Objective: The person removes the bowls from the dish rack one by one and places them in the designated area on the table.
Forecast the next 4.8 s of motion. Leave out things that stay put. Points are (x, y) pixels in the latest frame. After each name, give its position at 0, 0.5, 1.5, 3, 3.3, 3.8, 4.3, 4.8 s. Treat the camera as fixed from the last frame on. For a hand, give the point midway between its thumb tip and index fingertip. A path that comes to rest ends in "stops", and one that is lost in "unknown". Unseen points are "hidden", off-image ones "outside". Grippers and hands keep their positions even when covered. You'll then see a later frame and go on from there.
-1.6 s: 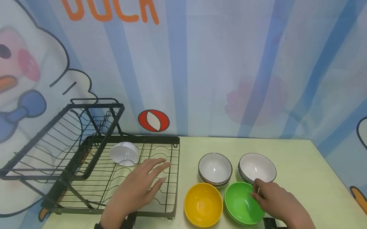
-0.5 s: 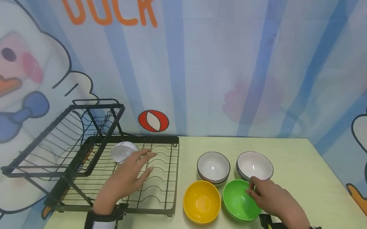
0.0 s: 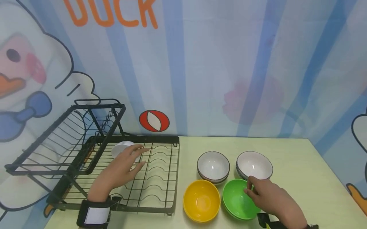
white plastic bowl: (125, 151) (125, 151) (125, 151) (129, 155) (129, 155) (128, 156) (129, 156) (133, 152)
left hand: (149, 153) (143, 149) (135, 147) (135, 149) (134, 151) (134, 156) (135, 156) (139, 152)

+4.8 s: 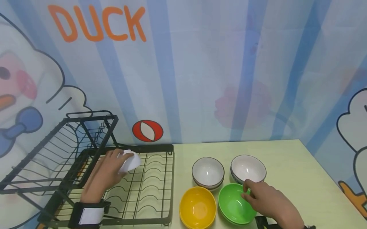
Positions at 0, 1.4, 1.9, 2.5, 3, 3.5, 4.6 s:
white plastic bowl: (127, 162) (156, 167) (163, 170) (171, 176) (177, 179) (188, 185) (199, 192)
left hand: (133, 161) (155, 169) (162, 173) (169, 178) (172, 182) (179, 187) (189, 193)
right hand: (236, 188) (233, 183) (229, 180) (227, 179) (222, 178) (215, 177) (212, 186)

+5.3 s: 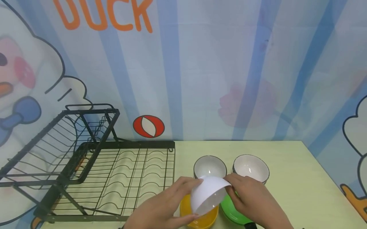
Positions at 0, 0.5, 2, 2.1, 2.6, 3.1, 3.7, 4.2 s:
white plastic bowl: (210, 195) (222, 199) (279, 196) (281, 198) (287, 202) (286, 206) (282, 209) (281, 210)
left hand: (199, 192) (200, 191) (192, 201) (192, 201) (191, 201) (189, 201) stops
right hand: (220, 181) (230, 181) (288, 194) (290, 196) (295, 206) (295, 212) (291, 215) (290, 215)

